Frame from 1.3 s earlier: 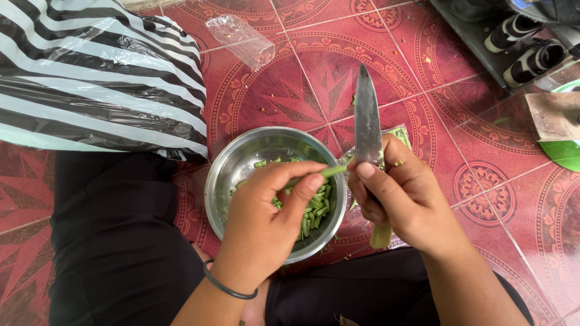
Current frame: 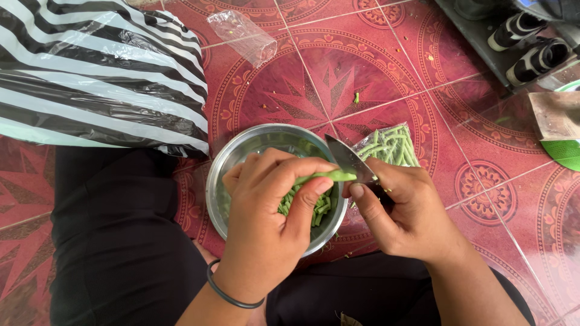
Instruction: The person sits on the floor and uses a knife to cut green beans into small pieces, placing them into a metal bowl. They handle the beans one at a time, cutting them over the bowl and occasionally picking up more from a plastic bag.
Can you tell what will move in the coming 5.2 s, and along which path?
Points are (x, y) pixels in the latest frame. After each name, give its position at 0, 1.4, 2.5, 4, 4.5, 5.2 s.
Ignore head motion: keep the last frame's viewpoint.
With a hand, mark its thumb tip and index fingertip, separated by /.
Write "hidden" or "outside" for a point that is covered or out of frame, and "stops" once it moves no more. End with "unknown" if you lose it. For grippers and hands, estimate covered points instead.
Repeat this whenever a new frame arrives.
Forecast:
knife with yellowish handle: (369, 179) (346, 182) (370, 163) (363, 158) (324, 181) (314, 184)
green bean: (317, 177) (313, 200) (307, 185) (273, 149) (270, 148) (278, 154)
left hand: (327, 180)/(331, 171) (333, 194)/(327, 187) (320, 184)/(321, 171) (260, 149)/(265, 141) (252, 148)/(256, 141) (268, 150)/(270, 146)
right hand: (355, 189)/(353, 193) (331, 191)/(339, 165) (342, 177)/(340, 173) (370, 156)/(342, 150) (318, 196)/(313, 158) (312, 198)/(317, 174)

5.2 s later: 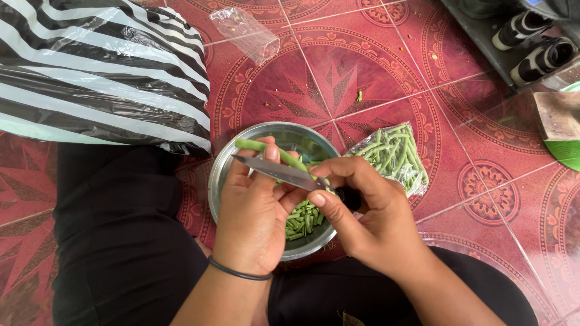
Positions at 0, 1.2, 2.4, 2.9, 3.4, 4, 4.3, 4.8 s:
knife with yellowish handle: (315, 185) (376, 160) (359, 181) (359, 187) (351, 174) (347, 178) (348, 179) (370, 175)
green bean: (279, 153) (297, 173) (317, 181) (320, 187) (300, 170) (312, 193) (310, 193) (304, 183)
left hand: (269, 149)/(272, 145) (309, 173)/(309, 162) (328, 182)/(324, 173) (323, 189)/(323, 182) (308, 171)/(303, 162) (332, 188)/(329, 182) (328, 190)/(328, 184) (316, 182)/(322, 177)
right hand: (314, 198)/(319, 174) (372, 162)/(371, 169) (345, 190)/(342, 179) (344, 196)/(342, 191) (346, 178)/(347, 137) (332, 185)/(347, 163) (334, 183)/(346, 164) (358, 189)/(343, 176)

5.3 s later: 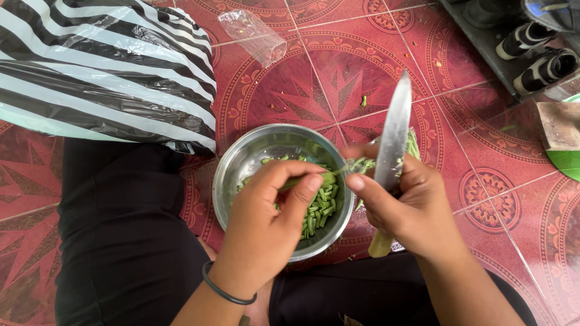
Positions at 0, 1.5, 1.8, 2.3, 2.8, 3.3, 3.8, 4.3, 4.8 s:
knife with yellowish handle: (391, 165) (377, 162) (363, 184) (360, 188) (360, 186) (351, 180) (352, 183) (383, 173) (407, 161)
green bean: (306, 180) (293, 171) (306, 176) (320, 187) (320, 186) (304, 180) (325, 188) (326, 178) (313, 175)
left hand: (319, 180)/(318, 172) (309, 173)/(309, 158) (320, 182)/(319, 169) (336, 191)/(326, 182) (327, 190)/(325, 183) (319, 178)/(307, 171) (334, 197)/(334, 193) (326, 178)/(322, 169) (320, 180)/(315, 166)
right hand: (358, 181)/(352, 158) (370, 173)/(360, 176) (350, 193)/(349, 195) (347, 200)/(348, 200) (346, 197)/(344, 196) (348, 195)/(345, 149) (336, 196)/(346, 166) (347, 185)/(347, 169) (383, 169)/(370, 155)

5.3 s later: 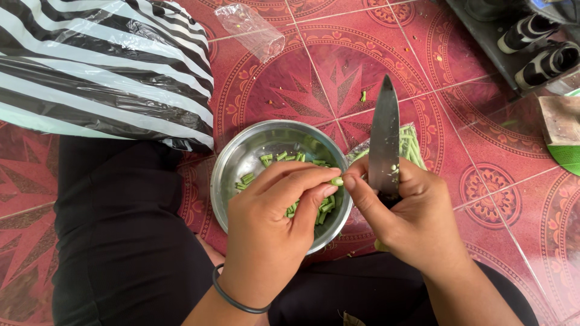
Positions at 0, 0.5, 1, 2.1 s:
knife with yellowish handle: (384, 168) (459, 137) (378, 173) (371, 195)
green bean: (328, 183) (292, 157) (316, 173) (336, 193)
left hand: (328, 183)/(333, 170) (289, 161)/(294, 141) (319, 179)/(326, 161) (337, 196)/(335, 186)
right hand: (349, 182)/(353, 180) (430, 134)/(430, 137) (365, 183)/(359, 180) (355, 209)/(349, 197)

